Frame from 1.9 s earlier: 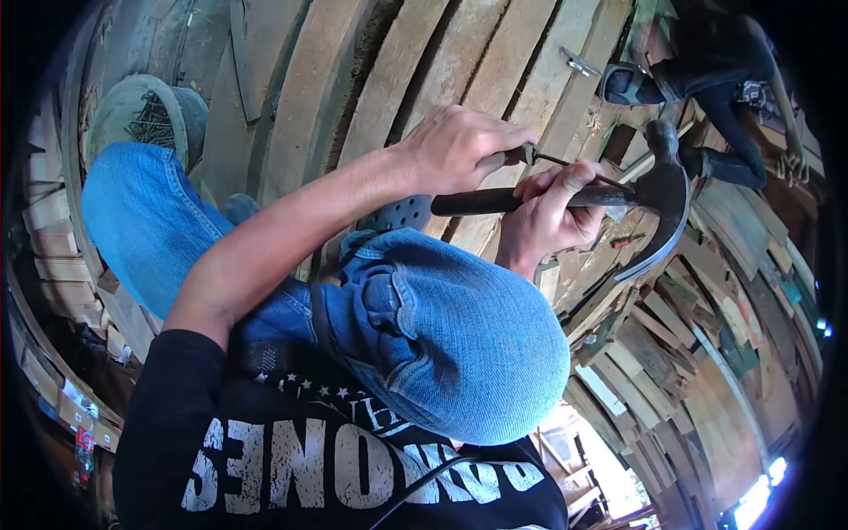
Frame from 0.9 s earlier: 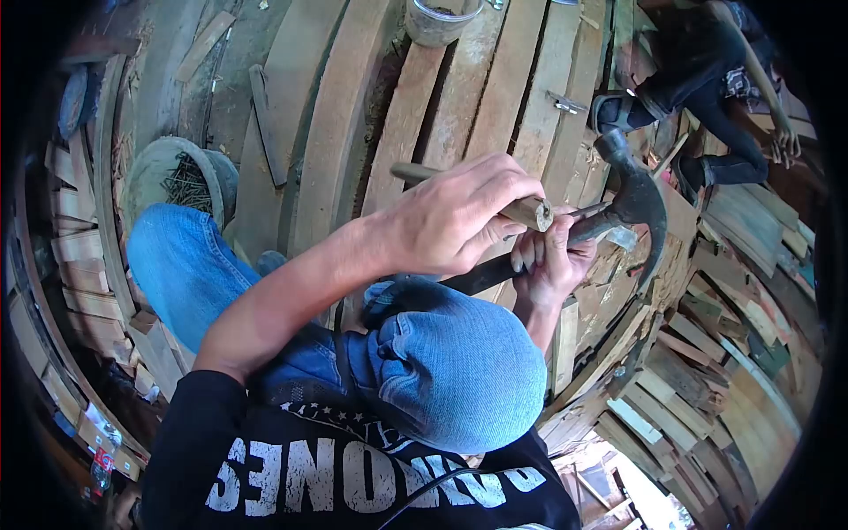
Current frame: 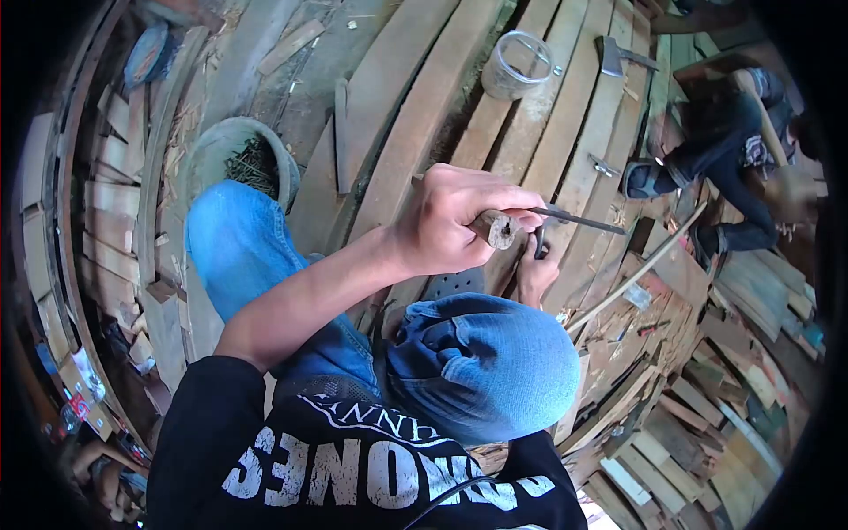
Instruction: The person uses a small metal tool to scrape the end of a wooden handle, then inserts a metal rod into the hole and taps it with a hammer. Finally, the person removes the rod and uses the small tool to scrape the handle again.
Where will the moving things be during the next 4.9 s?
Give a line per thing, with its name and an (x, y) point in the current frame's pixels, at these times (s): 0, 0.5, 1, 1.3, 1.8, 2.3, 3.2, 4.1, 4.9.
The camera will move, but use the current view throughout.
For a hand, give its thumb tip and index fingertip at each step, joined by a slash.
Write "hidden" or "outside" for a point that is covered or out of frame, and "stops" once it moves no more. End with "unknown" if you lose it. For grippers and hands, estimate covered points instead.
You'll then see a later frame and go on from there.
claw hammer with black handle: (539, 246) (519, 245) (479, 242) (479, 242) (479, 242) hidden hidden hidden hidden
round wooden handle: (470, 215) (450, 217) (253, 207) (247, 218) (235, 190) (241, 212) (232, 230) (290, 211) (268, 224)
thin metal scraping rod: (572, 219) (560, 229) (345, 218) (276, 220) (274, 203) (283, 216) (255, 238) (316, 228) (264, 248)
left hand: (529, 217)/(537, 202) (510, 230)/(517, 217) (164, 164)/(341, 151) (196, 160)/(312, 246) (206, 124)/(260, 208) (250, 148)/(275, 206) (238, 179)/(246, 246) (289, 173)/(308, 221) (233, 173)/(323, 222)
right hand: (534, 235)/(542, 240) (544, 234)/(558, 159) (325, 232)/(332, 180) (259, 235)/(239, 179) (266, 209)/(284, 214) (284, 226)/(289, 223) (244, 238)/(271, 261) (298, 221)/(333, 241) (252, 249)/(271, 259)

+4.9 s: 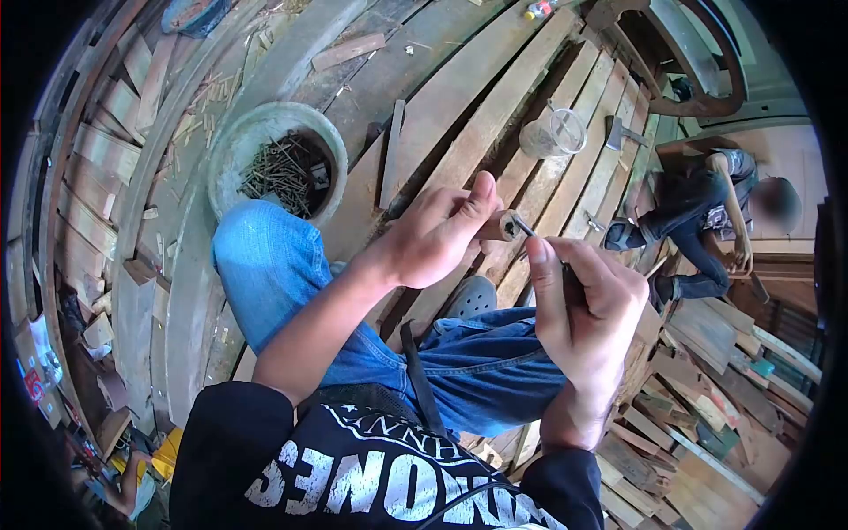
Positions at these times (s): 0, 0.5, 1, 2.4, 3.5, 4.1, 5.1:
round wooden handle: (470, 228) (441, 221) (415, 251) (411, 240) (413, 239) (416, 249) (417, 239)
thin metal scraping rod: (546, 249) (529, 246) (499, 256) (486, 246) (491, 250) (495, 255) (532, 219)
left hand: (489, 180)/(499, 237) (482, 213)/(479, 183) (437, 258)/(445, 222) (437, 244)/(435, 225) (430, 241)/(439, 219) (440, 258)/(444, 229) (441, 193)/(417, 253)
right hand: (535, 247)/(542, 258) (517, 247)/(529, 248) (489, 254)/(503, 258) (485, 240)/(497, 244) (478, 248)/(505, 265) (482, 252)/(510, 268) (518, 210)/(531, 224)

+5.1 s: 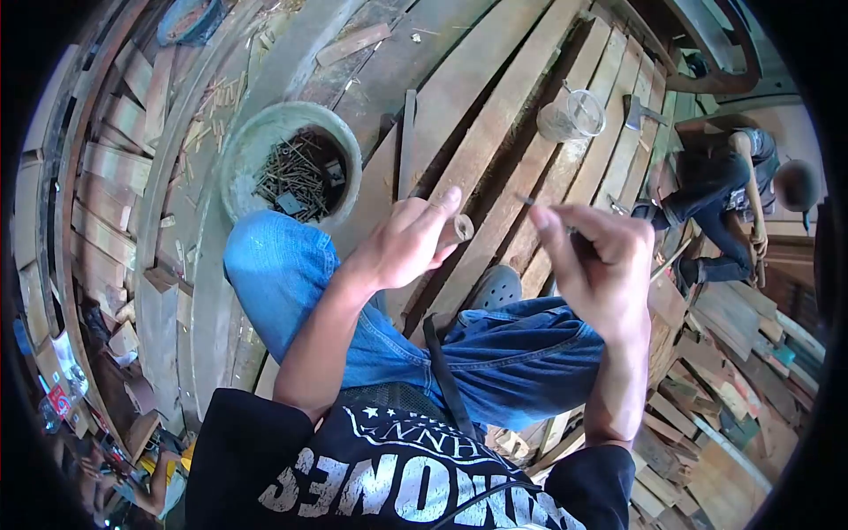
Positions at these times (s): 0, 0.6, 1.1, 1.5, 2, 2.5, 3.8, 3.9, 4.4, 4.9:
round wooden handle: (435, 240) (426, 243) (430, 251) (433, 251) (417, 247) (430, 248) (406, 246) (405, 245) (405, 242) (390, 226)
thin metal scraping rod: (554, 217) (507, 255) (502, 260) (649, 163) (486, 256) (503, 258) (493, 261) (492, 256) (480, 250) (541, 164)
left hand: (457, 191)/(435, 254) (449, 177)/(442, 257) (466, 216)/(453, 250) (461, 214)/(439, 257) (447, 206)/(432, 263) (456, 242)/(450, 231) (426, 202)/(430, 234) (425, 200)/(432, 230) (420, 195)/(426, 223) (394, 182)/(419, 229)
right hand: (538, 209)/(553, 222) (492, 250)/(513, 260) (492, 260)/(524, 266) (641, 135)/(632, 123) (486, 263)/(512, 275) (493, 260)/(520, 265) (482, 265)/(504, 270) (484, 260)/(511, 269) (489, 258)/(484, 253) (532, 169)/(538, 215)

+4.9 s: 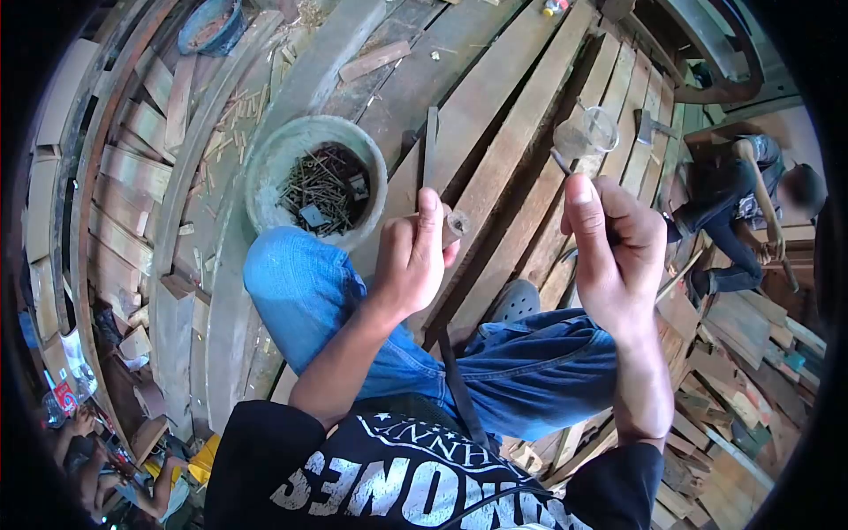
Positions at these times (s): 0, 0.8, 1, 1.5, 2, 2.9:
round wooden handle: (427, 236) (442, 265) (444, 259) (443, 254) stops
thin metal scraping rod: (572, 178) (519, 270) (514, 249) (509, 256) (514, 248) (524, 255)
left hand: (433, 194)/(453, 240) (476, 221)/(472, 259) (481, 224)/(460, 276) (456, 199)/(459, 268) (457, 205)/(453, 251) (479, 215)/(474, 243)
right hand: (566, 183)/(569, 224) (509, 263)/(539, 280) (501, 244)/(508, 273) (505, 256)/(531, 280) (497, 242)/(513, 264) (510, 246)/(533, 268)

